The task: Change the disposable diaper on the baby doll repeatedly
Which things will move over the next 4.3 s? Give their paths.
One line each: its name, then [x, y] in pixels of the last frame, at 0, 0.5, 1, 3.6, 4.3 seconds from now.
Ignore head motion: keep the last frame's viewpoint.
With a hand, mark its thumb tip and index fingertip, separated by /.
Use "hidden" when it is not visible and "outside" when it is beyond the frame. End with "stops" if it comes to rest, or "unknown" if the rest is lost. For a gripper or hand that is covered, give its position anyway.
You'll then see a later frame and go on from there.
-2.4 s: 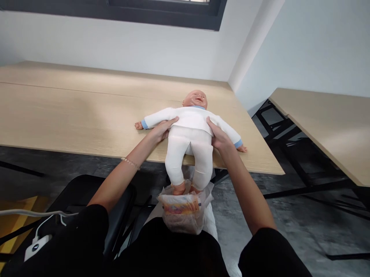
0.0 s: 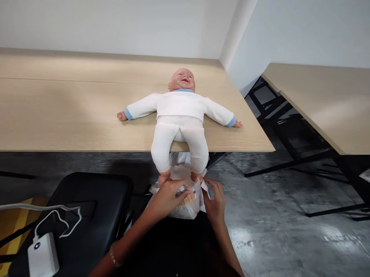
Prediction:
baby doll in white outfit: [180, 117] [180, 117] [180, 117] [182, 117] [182, 106]
printed disposable diaper: [184, 200] [183, 201] [183, 212] hidden [174, 191]
left hand: [190, 192]/[188, 194] [193, 203]/[190, 209] [189, 269]/[203, 232] [165, 123]/[198, 126] [167, 79]/[202, 87]
right hand: [204, 187]/[203, 181] [207, 193]/[205, 191] [209, 180]/[210, 182] unknown

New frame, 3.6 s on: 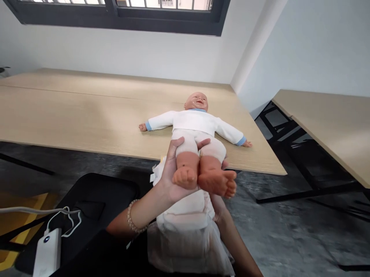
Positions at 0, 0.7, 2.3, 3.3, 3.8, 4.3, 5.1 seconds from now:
baby doll in white outfit: [195, 132] [198, 123] [198, 131] stops
printed disposable diaper: hidden [182, 202] [181, 164] [196, 162] stops
left hand: [183, 136]/[210, 142] [190, 104]/[216, 111] [190, 174]/[204, 172] [178, 138]/[180, 137] [179, 137]/[177, 130] [180, 127]/[177, 126] [180, 129]/[176, 127]

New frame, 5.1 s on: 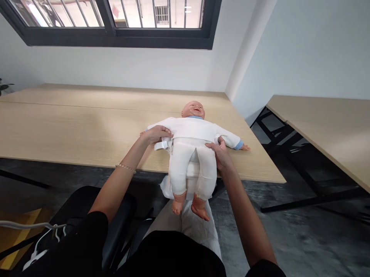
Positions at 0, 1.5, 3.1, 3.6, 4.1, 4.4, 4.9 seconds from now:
printed disposable diaper: [191, 171] [195, 179] [190, 150] stops
left hand: [174, 139]/[171, 137] [179, 187]/[169, 176] [156, 155]/[157, 161] [172, 145]/[173, 147] [170, 142]/[170, 141] [173, 141]/[170, 140] [203, 149]/[206, 141]
right hand: [206, 145]/[216, 135] [218, 195]/[213, 180] [191, 127]/[193, 133] [194, 129]/[195, 132] [191, 129]/[192, 131] [190, 128]/[191, 130] [209, 143]/[211, 136]

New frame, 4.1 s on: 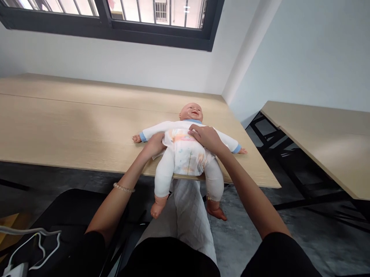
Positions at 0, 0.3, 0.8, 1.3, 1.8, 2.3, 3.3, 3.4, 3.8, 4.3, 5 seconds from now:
left hand: [168, 144]/[168, 144] [172, 144]/[169, 143] [203, 153]/[206, 145] [201, 150]/[212, 153] [214, 158]/[208, 155] [210, 155]/[213, 148] [198, 156]/[205, 149] [198, 157]/[204, 148] [200, 156]/[203, 147] [161, 158]/[159, 154] [154, 140]/[162, 137]
right hand: [190, 131]/[191, 133] [190, 130]/[189, 133] [209, 148]/[211, 140] [227, 152]/[232, 151] [227, 144]/[234, 145] [205, 137]/[212, 136] [201, 139]/[199, 136] [201, 140]/[199, 137] [202, 141]/[202, 139] [199, 145]/[198, 145] [193, 145]/[191, 143]

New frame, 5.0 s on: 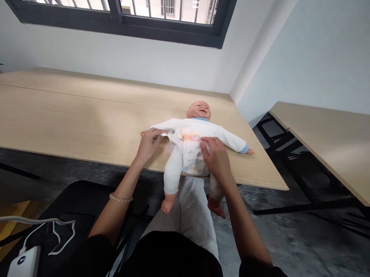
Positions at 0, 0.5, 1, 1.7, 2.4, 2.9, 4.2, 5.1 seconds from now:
left hand: [162, 137]/[170, 134] [178, 131]/[176, 135] [186, 134]/[186, 136] [187, 139]/[188, 137] [197, 150]/[196, 142] [199, 153]/[196, 141] [183, 163]/[179, 162] [183, 171]/[182, 170]
right hand: [201, 143]/[199, 141] [180, 137]/[179, 132] [185, 132]/[186, 132] [194, 139]/[194, 130] [199, 134]/[196, 132] [207, 149]/[207, 140] [216, 171]/[217, 170] [210, 177]/[209, 174]

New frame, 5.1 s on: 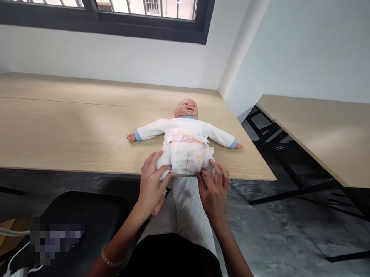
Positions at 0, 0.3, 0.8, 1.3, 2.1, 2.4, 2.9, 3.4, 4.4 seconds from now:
left hand: [172, 172]/[172, 170] [171, 172]/[170, 174] [174, 165]/[171, 165] [175, 152]/[173, 156] [174, 160]/[172, 164] [157, 141]/[158, 144] [168, 120]/[172, 127] [173, 118]/[179, 124] [176, 125]/[177, 128]
right hand: [200, 175]/[199, 172] [201, 176]/[199, 175] [200, 172]/[204, 165] [200, 158]/[200, 162] [201, 167]/[201, 169] [214, 151]/[211, 148] [207, 123]/[194, 131] [201, 119]/[190, 126] [200, 124]/[190, 129]

